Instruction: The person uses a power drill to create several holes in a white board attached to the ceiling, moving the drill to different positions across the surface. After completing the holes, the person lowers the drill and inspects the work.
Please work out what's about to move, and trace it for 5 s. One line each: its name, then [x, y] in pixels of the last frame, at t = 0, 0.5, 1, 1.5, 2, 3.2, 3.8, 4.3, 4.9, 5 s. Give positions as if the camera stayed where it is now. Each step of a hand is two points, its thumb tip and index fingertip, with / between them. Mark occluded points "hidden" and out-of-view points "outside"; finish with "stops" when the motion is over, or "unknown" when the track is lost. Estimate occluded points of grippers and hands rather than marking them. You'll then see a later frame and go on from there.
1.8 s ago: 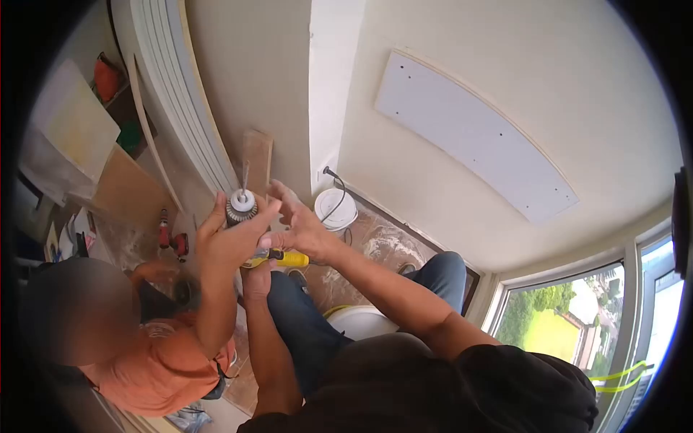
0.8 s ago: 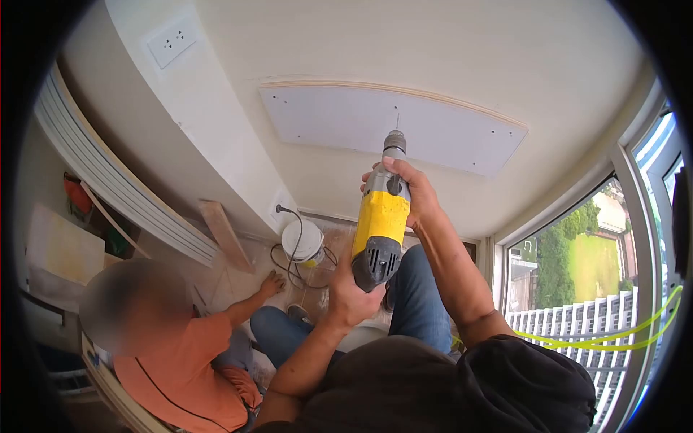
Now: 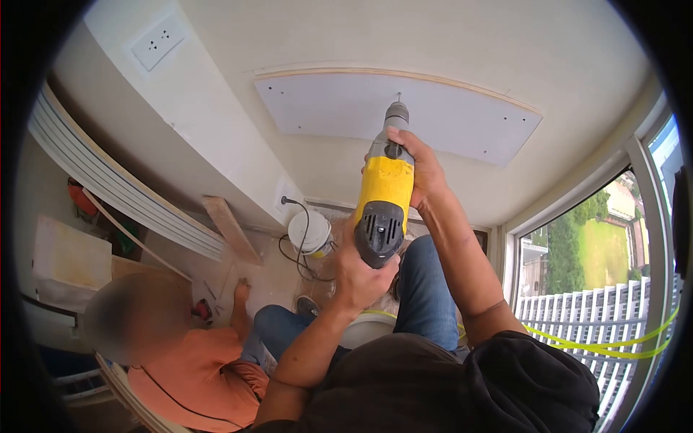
yellow and grey corded power drill: [387, 185] [385, 187] [387, 188] [387, 190] [388, 191] [384, 183] [380, 182] [373, 239] [375, 220] [376, 219]
left hand: [392, 254]/[370, 215] [396, 251]/[373, 216] [397, 249]/[373, 217] [394, 248]/[374, 212] [395, 249]/[373, 212] [396, 242]/[376, 217] [389, 243]/[368, 211] [381, 291]/[365, 272] [382, 269]/[373, 256] [382, 267]/[372, 253]
right hand: [392, 128]/[377, 141] [390, 128]/[380, 140] [392, 129]/[380, 142] [391, 130]/[379, 143] [390, 131]/[380, 143] [384, 128]/[376, 140] [383, 127]/[376, 140] [374, 196]/[374, 198] [377, 180]/[375, 184] [375, 178]/[375, 182]

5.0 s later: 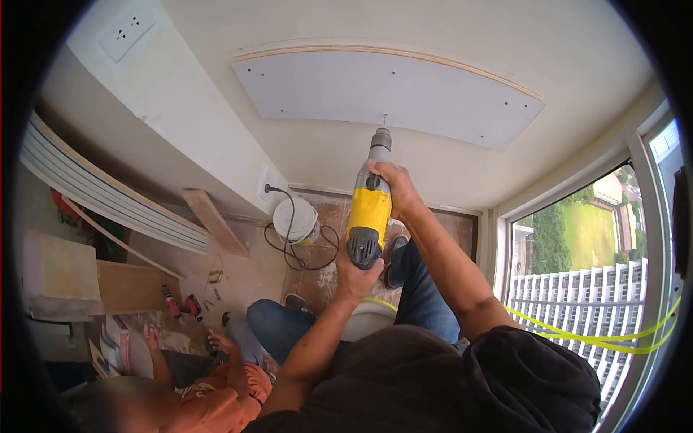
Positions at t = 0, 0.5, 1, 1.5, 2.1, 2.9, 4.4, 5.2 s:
yellow and grey corded power drill: [370, 207] [373, 210] [375, 209] [374, 208] [374, 206] [374, 206] [227, 169] [229, 171]
left hand: [379, 257]/[367, 243] [384, 265]/[357, 239] [387, 263]/[370, 241] [388, 262]/[366, 236] [387, 259]/[367, 240] [382, 257]/[366, 235] [246, 220]/[230, 202] [251, 214]/[243, 206]
right hand: [370, 163]/[368, 167] [373, 164]/[368, 171] [373, 164]/[370, 169] [373, 163]/[371, 168] [372, 159]/[372, 164] [375, 162]/[369, 171] [219, 123]/[228, 131] [221, 121]/[232, 130]

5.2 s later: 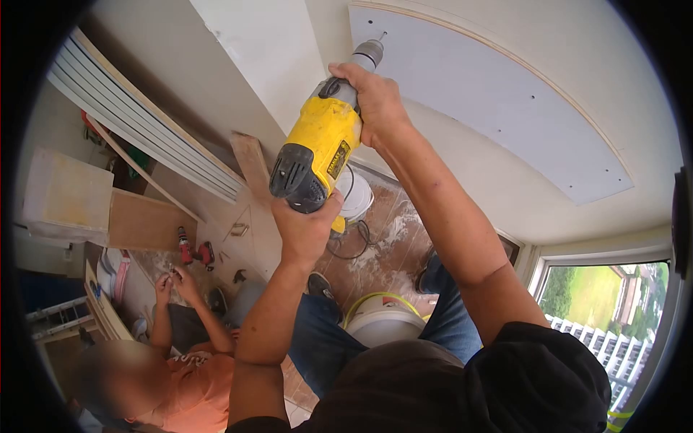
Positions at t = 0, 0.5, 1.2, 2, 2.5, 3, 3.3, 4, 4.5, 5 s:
yellow and grey corded power drill: [324, 130] [328, 130] [329, 128] [333, 128] [334, 129] [335, 127] stops
left hand: [338, 193]/[328, 178] [341, 196]/[331, 178] [345, 194]/[338, 183] [350, 194]/[341, 181] [351, 193]/[344, 182] [355, 195]/[347, 183] [353, 191]/[342, 178] [351, 193]/[339, 170] [355, 191]/[342, 167] [358, 191]/[347, 166]
right hand: [334, 65]/[339, 80] [337, 65]/[343, 79] [340, 62]/[345, 78] [340, 62]/[348, 77] [342, 61]/[348, 73] [344, 59]/[350, 72] [344, 57]/[350, 72] [342, 64]/[341, 76] stops

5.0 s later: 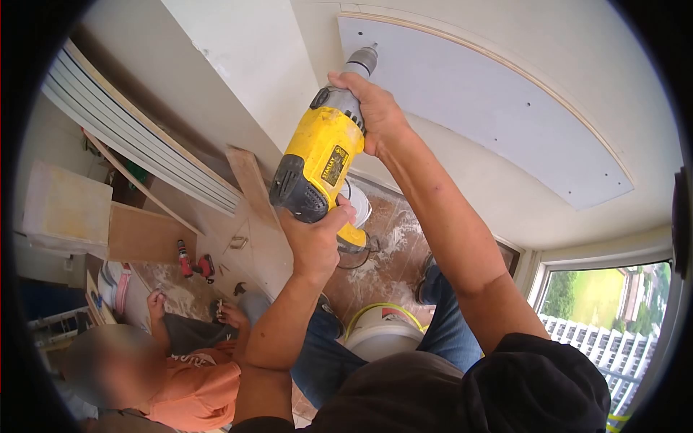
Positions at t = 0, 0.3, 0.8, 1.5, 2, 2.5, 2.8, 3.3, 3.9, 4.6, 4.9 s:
yellow and grey corded power drill: [324, 139] [323, 137] [324, 136] [324, 135] [313, 204] [326, 199] [327, 200] [334, 187] stops
left hand: [347, 207]/[335, 183] [347, 206]/[336, 182] [346, 204]/[335, 181] [345, 205]/[334, 181] [335, 265]/[323, 241] [346, 251]/[337, 232] [348, 251]/[338, 231] [353, 238]/[347, 225] [349, 238]/[345, 221] [353, 239]/[346, 220] [355, 238]/[347, 221]
right hand: [330, 76]/[333, 88] [332, 75]/[332, 90] [332, 74]/[335, 87] [331, 75]/[334, 89] [314, 147]/[318, 156] [328, 149]/[331, 158] [328, 150]/[333, 158] [336, 135]/[337, 143] [337, 133]/[336, 142] stops

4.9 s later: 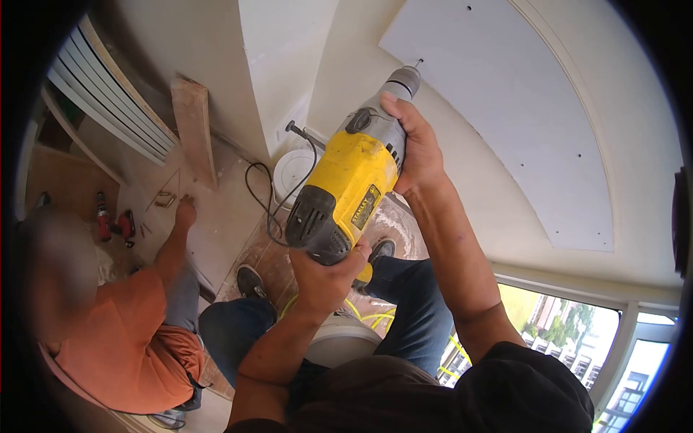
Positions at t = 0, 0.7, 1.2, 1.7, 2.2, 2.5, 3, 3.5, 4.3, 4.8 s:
left hand: [360, 248]/[353, 223] [362, 244]/[356, 225] [362, 246]/[356, 224] [361, 243]/[353, 219] [361, 243]/[351, 218] [366, 247]/[350, 216] [365, 246]/[359, 224] [369, 243]/[361, 226] stops

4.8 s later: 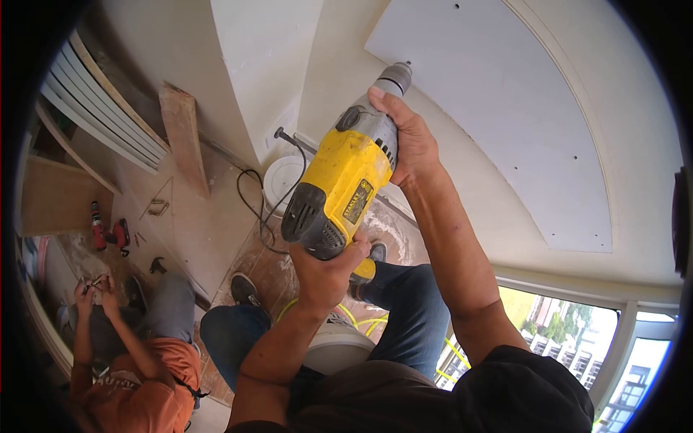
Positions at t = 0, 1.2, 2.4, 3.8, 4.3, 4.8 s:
yellow and grey corded power drill: [345, 167] [365, 169] [535, 292] [546, 276] stops
left hand: [360, 244]/[353, 223] [371, 255]/[343, 221] [497, 336]/[507, 313] [515, 317]/[520, 301] stops
right hand: [372, 89]/[361, 100] [397, 90]/[359, 106] [559, 272]/[542, 247] [551, 301]/[554, 282] [549, 301]/[556, 281] [551, 301]/[562, 283]

